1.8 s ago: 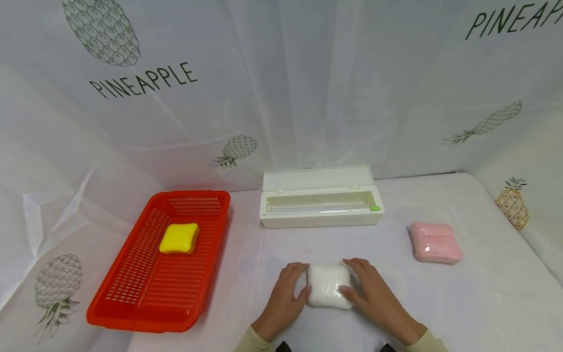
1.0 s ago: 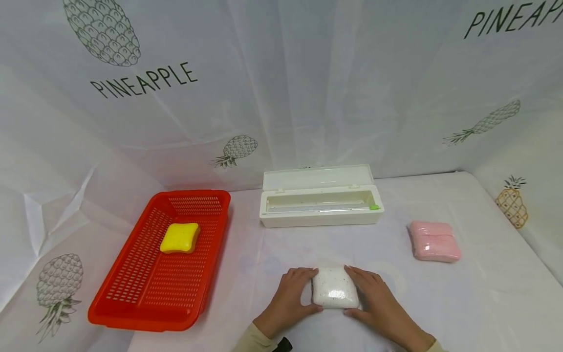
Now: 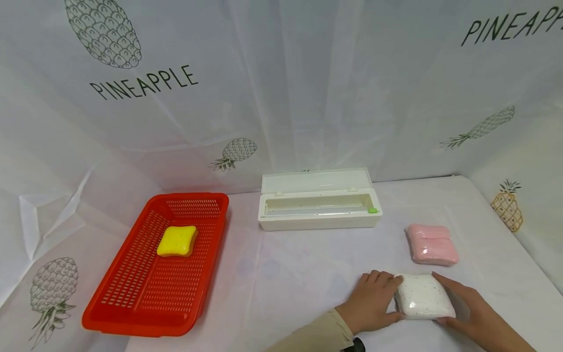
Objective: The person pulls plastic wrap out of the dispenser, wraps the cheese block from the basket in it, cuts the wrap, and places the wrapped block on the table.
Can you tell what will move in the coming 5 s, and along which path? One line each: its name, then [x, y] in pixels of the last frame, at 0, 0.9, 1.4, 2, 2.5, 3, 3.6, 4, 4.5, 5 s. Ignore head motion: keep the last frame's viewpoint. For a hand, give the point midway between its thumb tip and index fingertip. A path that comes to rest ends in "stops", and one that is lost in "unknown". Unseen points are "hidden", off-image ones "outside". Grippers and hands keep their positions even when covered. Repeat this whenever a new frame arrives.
white wrapped cheese block: [425, 296] [456, 296] [455, 293] [481, 296] stops
left hand: [410, 302] [439, 302] [405, 302] [338, 272] [290, 226] [279, 215] [280, 217] [280, 219] [280, 217] [279, 212]
right hand: [442, 303] [471, 300] [476, 299] [437, 277] [377, 246] [359, 211] [356, 211] [356, 216] [356, 214] [360, 210]

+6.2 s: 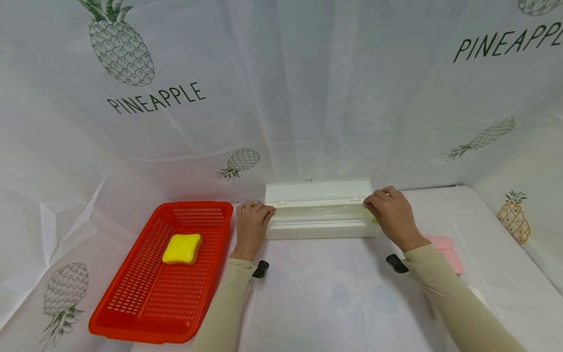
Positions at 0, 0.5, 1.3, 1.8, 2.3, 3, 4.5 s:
clear plastic wrap sheet: [319, 214] [320, 212] [318, 208] [316, 203] [316, 197] [318, 194] [323, 284]
left hand: [275, 213] [273, 209] [265, 201] [258, 190] [252, 178] [246, 170] [265, 340]
right hand: [369, 205] [373, 206] [376, 193] [381, 181] [387, 166] [402, 158] outside

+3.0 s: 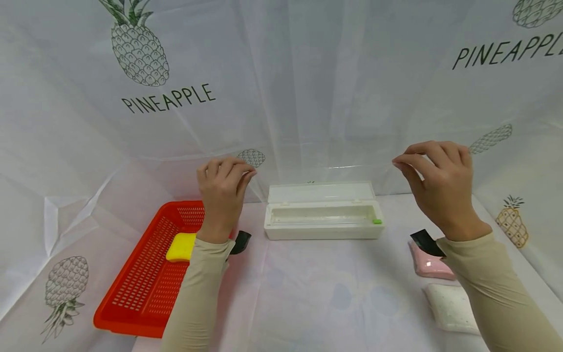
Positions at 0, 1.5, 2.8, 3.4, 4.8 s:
clear plastic wrap sheet: [323, 192] [326, 281] [325, 288] stops
left hand: [254, 169] [268, 336] [271, 347] [212, 254] [196, 248]
right hand: [404, 159] outside outside outside outside

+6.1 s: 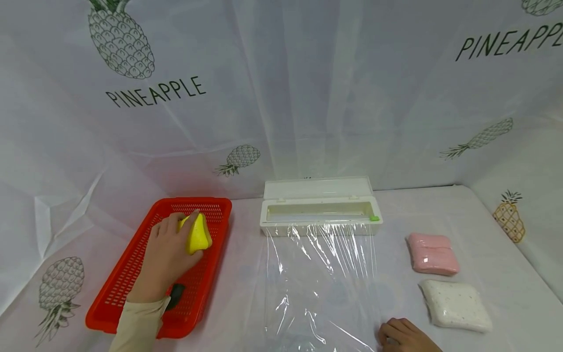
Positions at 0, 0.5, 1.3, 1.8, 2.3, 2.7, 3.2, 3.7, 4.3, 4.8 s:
yellow cheese block: [196, 234] [236, 251] [283, 278] [308, 295] [327, 309] [332, 312] [325, 306] stops
clear plastic wrap sheet: [320, 286] [320, 286] [323, 285] [326, 281] [323, 276] [323, 276] [323, 279] [323, 282] [323, 276] [323, 275]
left hand: [195, 235] [238, 252] [291, 282] [316, 299] [338, 313] [344, 316] [323, 308] outside [282, 328] [285, 314]
right hand: outside outside outside outside outside outside outside outside [385, 337] [380, 316]

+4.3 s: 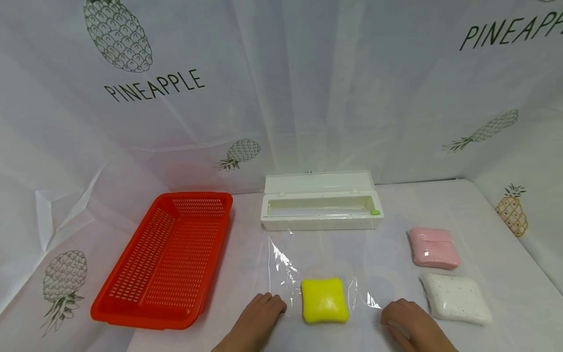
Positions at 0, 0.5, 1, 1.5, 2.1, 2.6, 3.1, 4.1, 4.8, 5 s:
yellow cheese block: [325, 300] [325, 300] [323, 294] [321, 293] [326, 287] [326, 275] [317, 266] [318, 247] stops
clear plastic wrap sheet: [324, 270] [324, 270] [324, 268] [319, 268] [321, 261] [319, 255] [318, 252] [319, 242] stops
left hand: [283, 321] [285, 307] [285, 312] [312, 315] [319, 293] [317, 274] [316, 257] [319, 256] [319, 250] [320, 251]
right hand: [385, 331] [380, 310] [337, 315] [332, 307] [340, 288] [348, 267] [329, 270] [325, 255] [330, 247] [342, 245]

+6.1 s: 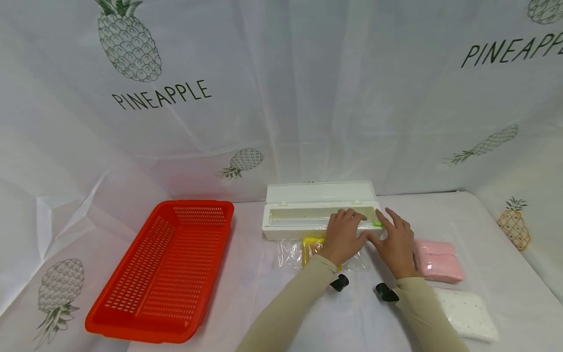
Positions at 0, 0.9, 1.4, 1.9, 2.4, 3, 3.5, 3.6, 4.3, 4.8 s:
green cutter slider: [377, 223] [374, 222] [367, 221] [360, 221] [325, 223] [285, 224] [266, 225] [266, 224] hidden hidden
left hand: [372, 227] [380, 223] [374, 225] [366, 225] [332, 228] [288, 227] [269, 226] [268, 226] [284, 228] [283, 232]

